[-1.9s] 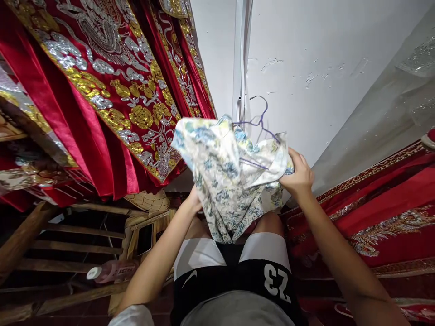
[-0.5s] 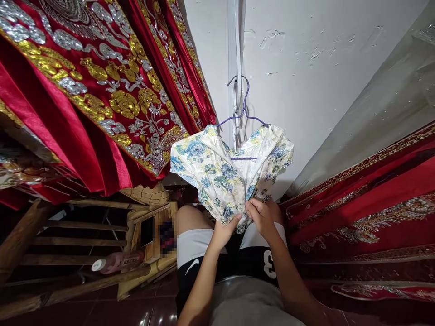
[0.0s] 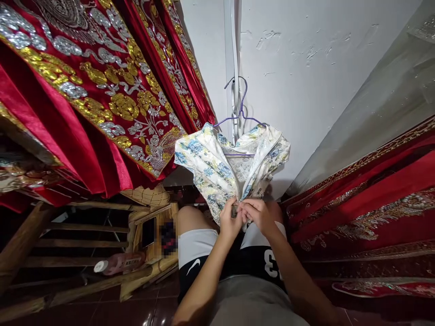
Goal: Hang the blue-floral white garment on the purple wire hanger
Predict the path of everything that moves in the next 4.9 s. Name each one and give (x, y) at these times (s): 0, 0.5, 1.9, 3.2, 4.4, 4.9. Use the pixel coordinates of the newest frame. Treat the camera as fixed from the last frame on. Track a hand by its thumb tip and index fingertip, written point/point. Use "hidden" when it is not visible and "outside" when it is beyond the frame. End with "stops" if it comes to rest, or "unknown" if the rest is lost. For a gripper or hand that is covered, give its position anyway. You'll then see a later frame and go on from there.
blue-floral white garment: (231, 170) (239, 166) (250, 212) (235, 185) (251, 179) (257, 177)
left hand: (239, 207)/(239, 200) (243, 194)/(245, 193) (253, 194)/(255, 197) (190, 160)/(194, 161) (206, 133)/(208, 133) (214, 133)/(206, 133)
right hand: (240, 204)/(242, 214) (248, 122)/(245, 135) unknown

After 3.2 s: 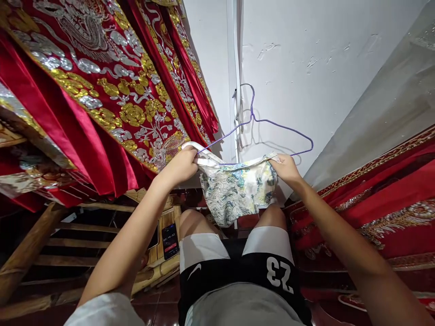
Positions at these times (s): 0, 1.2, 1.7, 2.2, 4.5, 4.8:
blue-floral white garment: (237, 188) (253, 183) (259, 181) (244, 176) (227, 180) (237, 174)
purple wire hanger: (254, 134) (254, 134) (240, 129) (242, 128) (237, 133) (237, 133)
left hand: (193, 164)/(197, 164) (209, 138)/(211, 137) (217, 137)/(209, 137) (204, 139)/(206, 139) unknown
right hand: (268, 159)/(276, 165) (297, 151)/(297, 154) unknown

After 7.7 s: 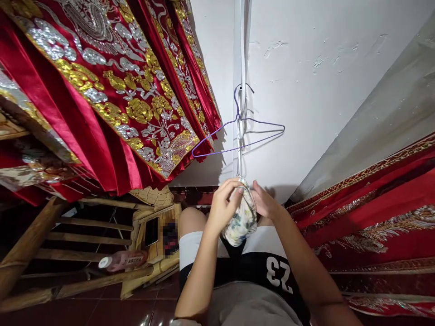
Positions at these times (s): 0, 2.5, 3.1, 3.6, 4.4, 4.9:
blue-floral white garment: (241, 217) (247, 175) (183, 230) (234, 161) (225, 171) (233, 172)
purple wire hanger: (239, 131) (239, 126) (181, 176) (261, 119) (247, 126) (247, 126)
left hand: (244, 190)/(247, 190) (204, 140)/(202, 148) (198, 131)/(225, 154) (199, 164)/(223, 167) (230, 202)/(224, 190) (221, 198)/(209, 189)
right hand: (240, 188)/(234, 199) (302, 138)/(294, 140) (239, 189)/(233, 155) (280, 151)/(288, 134) (240, 201)/(241, 213) (247, 202)/(246, 214)

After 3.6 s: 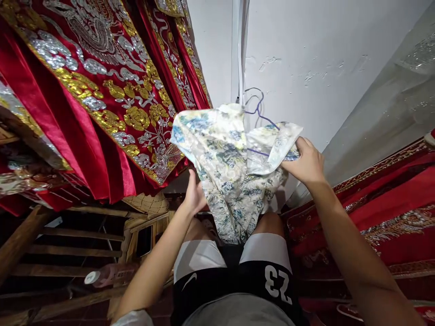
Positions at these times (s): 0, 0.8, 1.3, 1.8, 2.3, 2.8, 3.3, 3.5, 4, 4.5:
blue-floral white garment: (231, 168) (222, 177) (230, 178) (237, 178) (241, 174) (233, 171) (251, 186) (252, 200) (240, 223) (237, 198)
purple wire hanger: (258, 129) (245, 135) stops
left hand: (197, 170)/(220, 173) (228, 209)/(221, 196) (218, 205)/(206, 196) (244, 218)/(245, 215) (239, 182)/(236, 170) (193, 136)/(198, 141) unknown
right hand: (276, 158)/(283, 142) (238, 208)/(239, 220) (245, 208)/(244, 221) (250, 185)/(251, 196) (240, 147)/(239, 159) (243, 167)/(244, 176) (269, 197)/(269, 209) (277, 204)/(274, 211) (241, 211)/(242, 209) (254, 164)/(255, 168)

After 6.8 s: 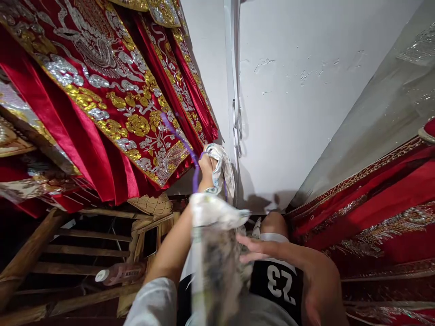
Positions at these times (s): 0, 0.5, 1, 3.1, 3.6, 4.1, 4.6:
blue-floral white garment: hidden hidden (231, 186) (246, 181) (255, 202) (247, 226) (227, 193)
right hand: outside/(249, 252) (268, 235)/(243, 225) (241, 213)/(242, 224) (247, 204)/(247, 214) (260, 190)/(243, 198) (249, 218)/(254, 219) (257, 163)/(255, 166)

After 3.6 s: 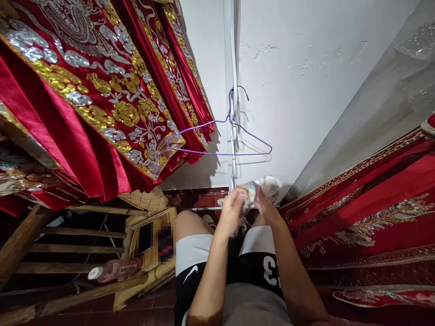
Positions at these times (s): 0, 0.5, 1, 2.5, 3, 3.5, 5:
blue-floral white garment: (254, 197) (246, 221) (225, 188) (240, 180) (197, 231) (223, 178) (221, 178)
purple wire hanger: (226, 136) (226, 136) (226, 136) (229, 127) (172, 184) (246, 136) (238, 132)
left hand: (242, 193)/(247, 201) (238, 209)/(228, 222) (190, 183)/(193, 179) (194, 138)/(194, 146) (181, 137)/(199, 160) unknown
right hand: (258, 184)/(242, 193) (249, 213)/(253, 214) (255, 157)/(254, 160) (301, 136)/(293, 138) (237, 198)/(226, 171) (266, 164)/(277, 145) (242, 199)/(246, 211)

